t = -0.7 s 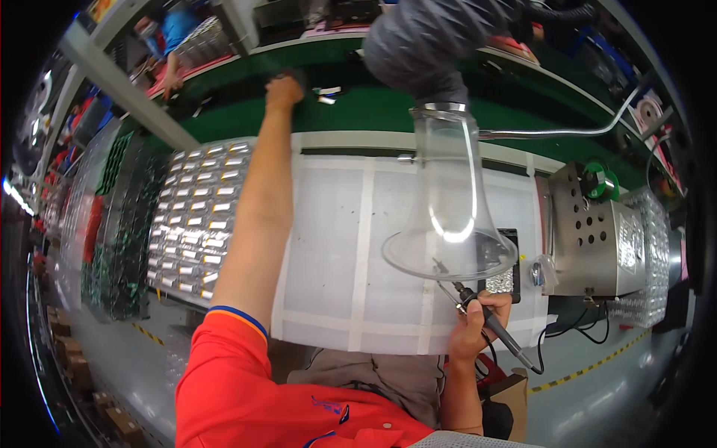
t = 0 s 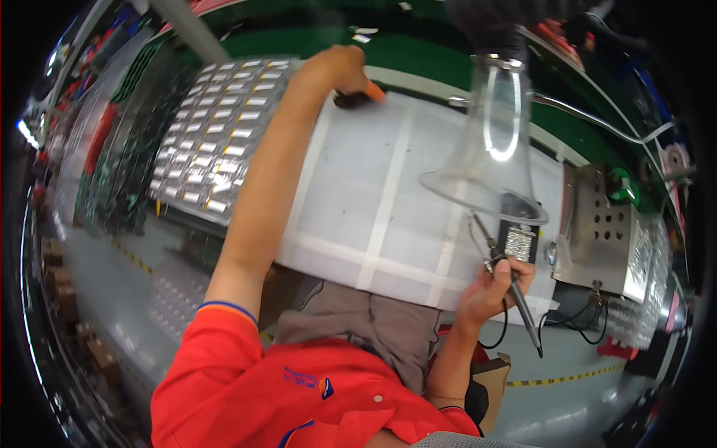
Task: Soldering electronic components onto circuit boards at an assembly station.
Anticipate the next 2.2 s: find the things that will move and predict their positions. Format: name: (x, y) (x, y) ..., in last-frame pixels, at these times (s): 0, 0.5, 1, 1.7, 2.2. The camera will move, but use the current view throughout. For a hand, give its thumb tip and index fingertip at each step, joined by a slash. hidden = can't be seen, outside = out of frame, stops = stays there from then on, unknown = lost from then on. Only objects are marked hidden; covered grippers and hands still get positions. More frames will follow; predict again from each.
soldering iron with solder feed tube: (507, 280) (509, 276) (505, 276) (471, 251) (480, 256)
black plastic housing with green circuit board: (355, 97) (413, 219) stops
small silver battery with yellow tape and wires: hidden hidden (297, 146) (356, 190) (400, 225)
left hand: (370, 95)/(351, 81) (342, 155)/(346, 128) (308, 160)/(301, 146) (414, 263)/(410, 255) (414, 232)/(410, 229)
right hand: (506, 263)/(510, 265) (510, 264)/(512, 266) (503, 264)/(509, 263) (435, 258)/(463, 231) (461, 253)/(479, 238)

